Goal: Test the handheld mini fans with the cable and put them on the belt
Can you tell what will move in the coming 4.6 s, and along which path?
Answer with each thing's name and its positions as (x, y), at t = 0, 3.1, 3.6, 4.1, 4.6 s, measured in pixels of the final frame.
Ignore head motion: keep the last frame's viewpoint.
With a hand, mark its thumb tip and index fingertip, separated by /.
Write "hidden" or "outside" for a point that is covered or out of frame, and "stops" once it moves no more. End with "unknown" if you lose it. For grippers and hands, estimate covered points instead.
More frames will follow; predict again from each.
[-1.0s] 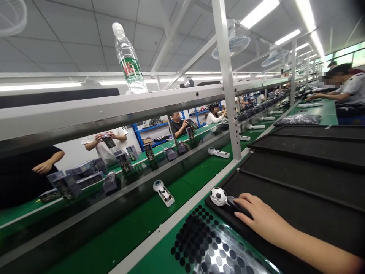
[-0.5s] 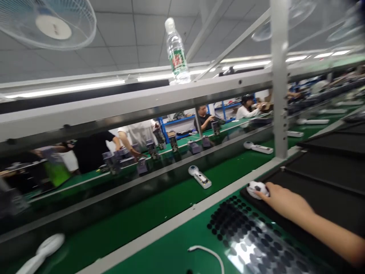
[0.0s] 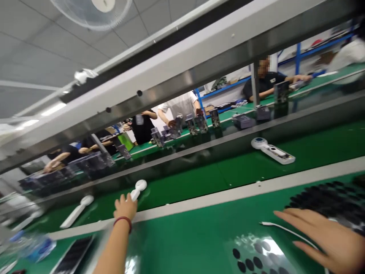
soccer-ball patterned mini fan with black handle: hidden outside outside outside (279, 207)
white mini fan with blue center: (136, 193) (228, 228) (236, 222) (209, 167) (230, 164)
white charging cable: (294, 233) (294, 233) outside (298, 246) hidden
left hand: (138, 198)/(132, 194) (226, 239)/(246, 238) (236, 221)/(242, 229) (209, 162)/(206, 161) (298, 229)/(263, 205)

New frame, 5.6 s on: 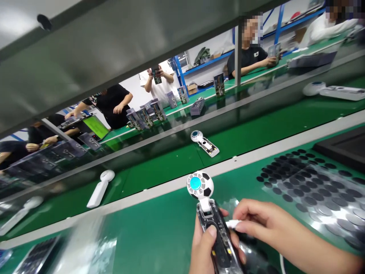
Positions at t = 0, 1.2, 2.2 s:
white charging cable: (281, 257) (282, 265) hidden
right hand: (232, 222)/(237, 228) (231, 218)/(245, 241) (229, 216)/(244, 234)

